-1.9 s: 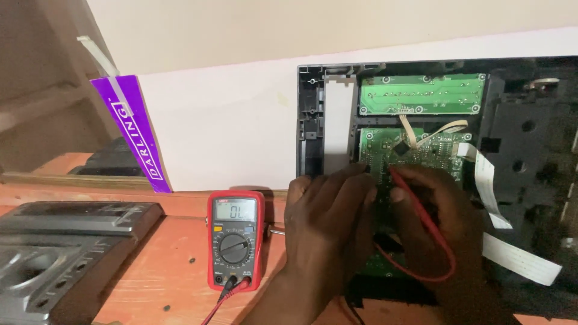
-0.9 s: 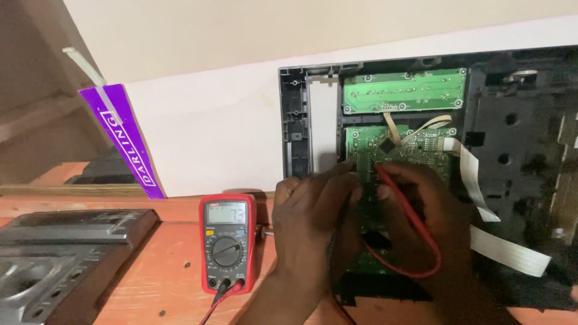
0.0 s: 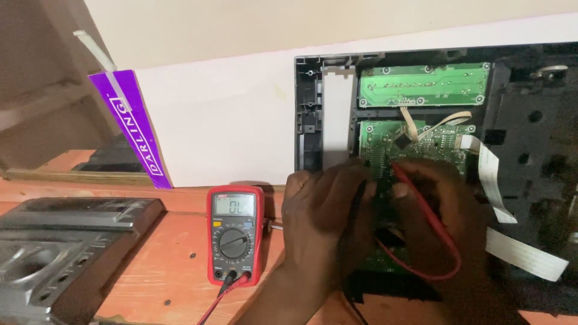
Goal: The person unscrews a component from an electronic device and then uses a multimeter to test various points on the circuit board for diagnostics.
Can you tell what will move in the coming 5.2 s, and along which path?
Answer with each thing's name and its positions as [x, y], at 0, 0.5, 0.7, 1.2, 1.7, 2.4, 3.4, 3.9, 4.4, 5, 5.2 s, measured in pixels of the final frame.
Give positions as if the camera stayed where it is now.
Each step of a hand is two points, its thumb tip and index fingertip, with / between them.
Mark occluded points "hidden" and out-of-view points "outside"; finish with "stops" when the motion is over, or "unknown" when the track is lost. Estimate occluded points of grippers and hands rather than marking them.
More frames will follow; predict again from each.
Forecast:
left hand: [368, 185]/[370, 176] [368, 184]/[370, 178] [370, 184]/[372, 179] [369, 185]/[374, 179] [368, 183]/[373, 179] [367, 186]/[372, 180] [369, 187]/[368, 179] [367, 187]/[370, 187] stops

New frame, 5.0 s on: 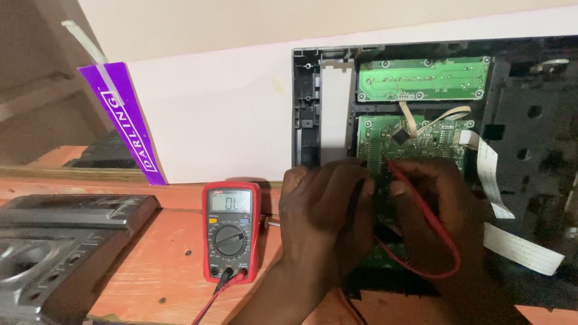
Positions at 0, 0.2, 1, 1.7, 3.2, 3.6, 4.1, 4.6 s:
left hand: [364, 182]/[366, 183] [366, 184]/[366, 185] [367, 183]/[363, 190] [366, 183]/[365, 189] [365, 185]/[364, 197] [365, 184]/[362, 198] [363, 184]/[362, 194] [364, 185]/[363, 190]

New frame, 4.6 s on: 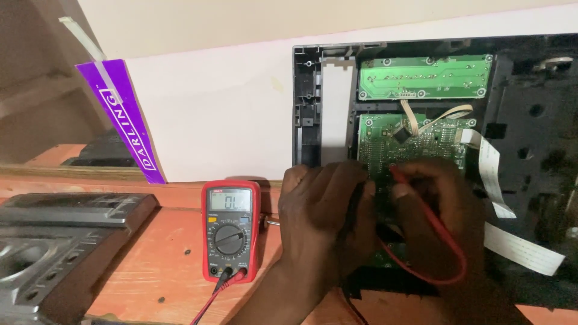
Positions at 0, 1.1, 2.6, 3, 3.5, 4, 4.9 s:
left hand: [365, 184]/[365, 189] [365, 183]/[363, 190] [364, 187]/[363, 189] [361, 185]/[358, 201] [361, 187]/[357, 201] [362, 185]/[362, 195] [361, 185]/[357, 204]

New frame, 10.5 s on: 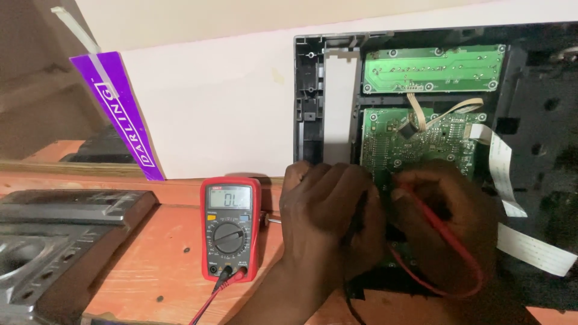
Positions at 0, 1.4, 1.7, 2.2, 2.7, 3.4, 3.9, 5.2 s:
left hand: [364, 187]/[360, 209] [370, 182]/[366, 192] [372, 182]/[367, 193] [370, 182]/[365, 200] [368, 189]/[365, 201] stops

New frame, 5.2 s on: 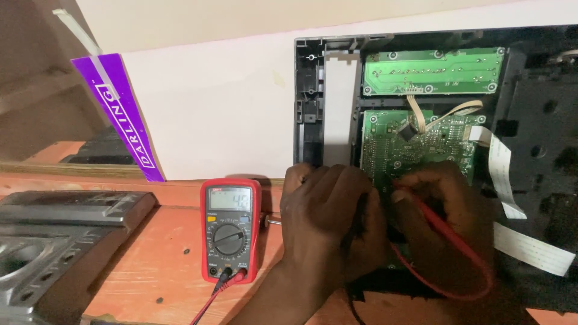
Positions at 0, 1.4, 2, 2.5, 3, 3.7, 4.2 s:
red multimeter probe: [432, 218] outside [503, 202] [510, 195] [506, 196] stops
black multimeter probe: [360, 213] [402, 190] [415, 177] hidden hidden hidden hidden
left hand: [362, 192]/[362, 207] [437, 163]/[429, 167] [403, 155]/[439, 155] [428, 205]/[454, 159] [425, 196]/[440, 164] [422, 186]/[438, 164] [429, 174]/[439, 173]
right hand: [401, 196]/[405, 185] [508, 160]/[519, 163] [481, 176]/[481, 168] [498, 169]/[501, 160] [483, 176]/[494, 162] [485, 175]/[493, 165] [490, 175]/[498, 171]

